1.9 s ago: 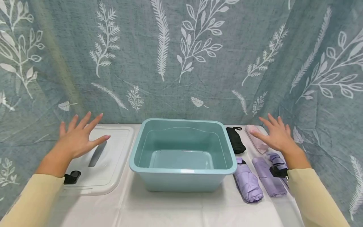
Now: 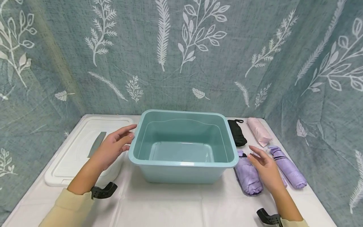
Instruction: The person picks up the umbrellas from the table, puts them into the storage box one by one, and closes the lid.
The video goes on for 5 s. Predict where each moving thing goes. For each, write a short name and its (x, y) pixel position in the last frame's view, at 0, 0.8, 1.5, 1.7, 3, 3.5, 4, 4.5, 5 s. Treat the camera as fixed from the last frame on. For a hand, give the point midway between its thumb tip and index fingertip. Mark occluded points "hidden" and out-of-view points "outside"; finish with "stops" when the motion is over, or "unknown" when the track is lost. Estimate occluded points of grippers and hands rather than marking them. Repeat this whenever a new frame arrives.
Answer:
right hand: (239, 150) (234, 163) (232, 164) (231, 164) (230, 164) (228, 164) (228, 164) (229, 164) (232, 161)

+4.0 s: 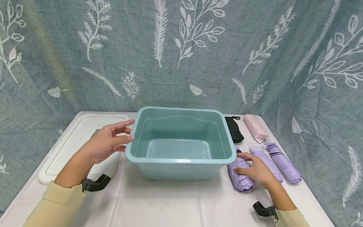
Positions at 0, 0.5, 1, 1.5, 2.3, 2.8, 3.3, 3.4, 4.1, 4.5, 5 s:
lavender folded umbrella with black cord: (240, 171) (241, 172) (242, 168) (248, 160) (252, 146) (250, 138) (243, 130) (241, 128) (220, 120) (206, 121) (190, 125)
right hand: (225, 160) (226, 161) (229, 158) (234, 150) (239, 138) (238, 131) (231, 123) (230, 121) (208, 112) (194, 112) (177, 118)

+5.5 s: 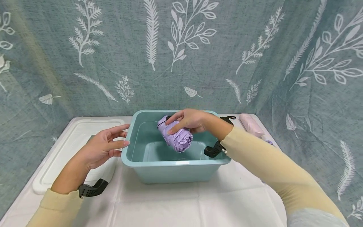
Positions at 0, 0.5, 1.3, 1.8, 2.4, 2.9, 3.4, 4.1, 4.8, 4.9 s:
lavender folded umbrella with black cord: (174, 134) (165, 141) (159, 150) (157, 153) (155, 154) (152, 155) (149, 156) (151, 154) stops
right hand: (160, 129) (151, 137) (147, 149) (148, 152) (149, 152) (149, 154) (147, 153) (148, 146) (163, 133) (166, 132)

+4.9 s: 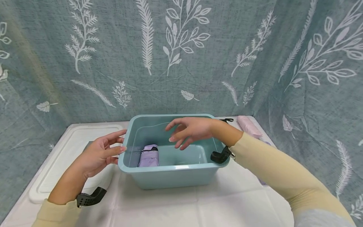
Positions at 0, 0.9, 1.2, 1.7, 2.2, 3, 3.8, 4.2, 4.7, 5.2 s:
right hand: (162, 135) (205, 119) (219, 122) (236, 134) (243, 144) (250, 152) (245, 159) (244, 160) (243, 160) (241, 160)

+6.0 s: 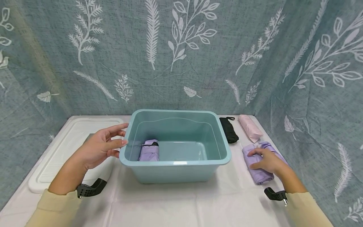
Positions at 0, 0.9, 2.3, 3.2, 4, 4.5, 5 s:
plain lavender folded umbrella: (258, 164) (255, 163) (251, 146) (242, 128) (220, 122) (207, 121) (196, 122)
right hand: (240, 161) (239, 161) (237, 140) (230, 123) (207, 117) (193, 116) (182, 116)

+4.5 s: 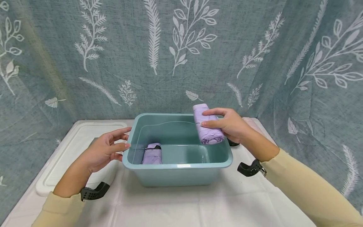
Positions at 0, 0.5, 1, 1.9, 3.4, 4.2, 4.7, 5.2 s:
plain lavender folded umbrella: (208, 124) (197, 125) (187, 131) (174, 145) (173, 155) (172, 157) stops
right hand: (195, 119) (183, 119) (173, 126) (161, 142) (161, 152) (160, 156) (158, 156) (156, 155)

